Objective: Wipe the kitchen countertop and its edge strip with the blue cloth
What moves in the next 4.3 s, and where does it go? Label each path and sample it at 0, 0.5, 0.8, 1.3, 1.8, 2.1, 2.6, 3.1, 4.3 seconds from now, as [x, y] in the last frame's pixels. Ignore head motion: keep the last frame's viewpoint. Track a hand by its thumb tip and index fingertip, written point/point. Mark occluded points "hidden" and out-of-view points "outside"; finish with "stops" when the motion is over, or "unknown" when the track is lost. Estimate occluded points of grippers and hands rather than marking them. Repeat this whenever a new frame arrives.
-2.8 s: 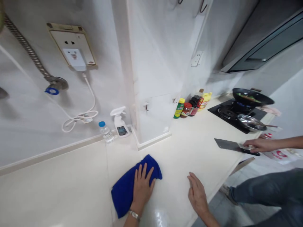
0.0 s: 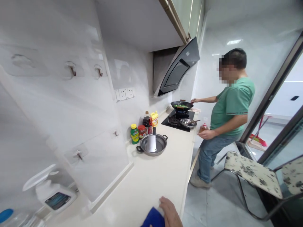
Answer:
blue cloth: hidden hidden hidden [158, 197] outside outside outside outside hidden
right hand: [167, 212]/[160, 204] [169, 217]/[162, 214] [180, 200]/[177, 205] [187, 185]/[185, 192] [171, 197]/[171, 206] outside outside unknown

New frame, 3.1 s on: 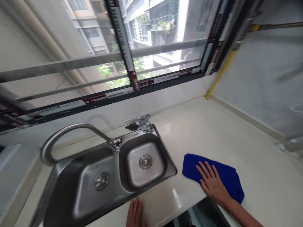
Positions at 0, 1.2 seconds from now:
blue cloth: [213, 178] [197, 168]
left hand: [137, 218]/[136, 205] [132, 223]/[130, 207]
right hand: [201, 179]/[195, 165] [190, 176]/[184, 168]

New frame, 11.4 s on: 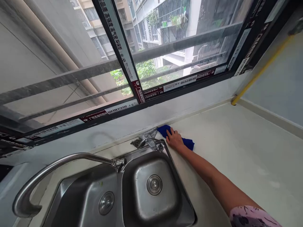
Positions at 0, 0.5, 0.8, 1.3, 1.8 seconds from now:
blue cloth: [176, 137] [189, 135] [205, 144] [218, 175] [204, 179]
right hand: [167, 137]/[167, 130] [180, 134]/[180, 128] [194, 141]/[195, 133] [205, 172]/[200, 159] [192, 175]/[188, 166]

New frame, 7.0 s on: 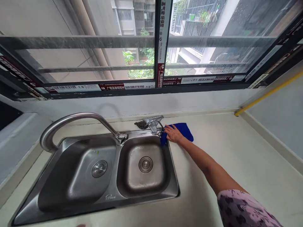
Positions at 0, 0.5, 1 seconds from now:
blue cloth: [177, 133] [179, 146] [189, 186]
right hand: [168, 136]/[163, 133] [172, 155]/[167, 152] [183, 203]/[174, 195]

